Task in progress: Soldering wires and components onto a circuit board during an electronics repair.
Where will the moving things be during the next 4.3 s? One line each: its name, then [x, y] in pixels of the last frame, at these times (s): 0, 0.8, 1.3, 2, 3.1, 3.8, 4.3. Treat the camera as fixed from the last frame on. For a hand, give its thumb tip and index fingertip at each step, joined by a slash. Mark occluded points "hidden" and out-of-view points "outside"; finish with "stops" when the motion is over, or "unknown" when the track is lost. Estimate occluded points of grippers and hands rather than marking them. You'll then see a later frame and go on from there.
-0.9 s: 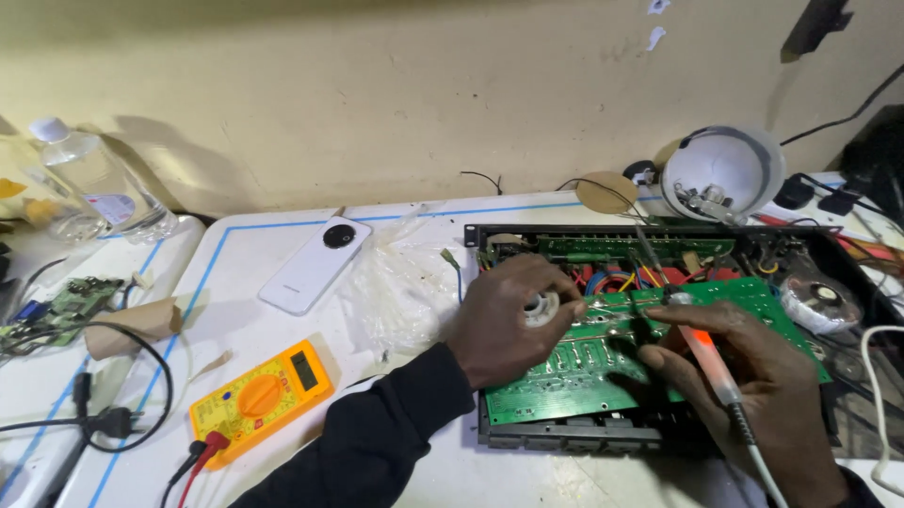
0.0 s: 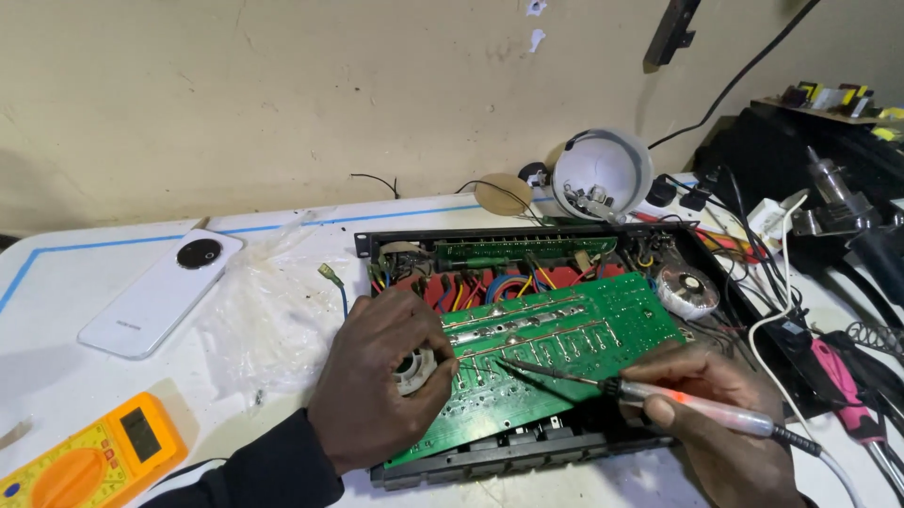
soldering iron with red light: [650, 395] [651, 406] [648, 405] [650, 407] [646, 420] [650, 426] [642, 404]
left hand: [453, 361]/[442, 363] [449, 358]/[441, 360] [450, 359]/[443, 359] [453, 360]/[447, 361] [469, 358]/[443, 359] stops
right hand: [655, 407]/[639, 376] [657, 424]/[630, 396] [655, 422]/[630, 392] [655, 426]/[632, 398] [641, 432]/[628, 413] [640, 444]/[627, 417] [645, 415]/[643, 391]

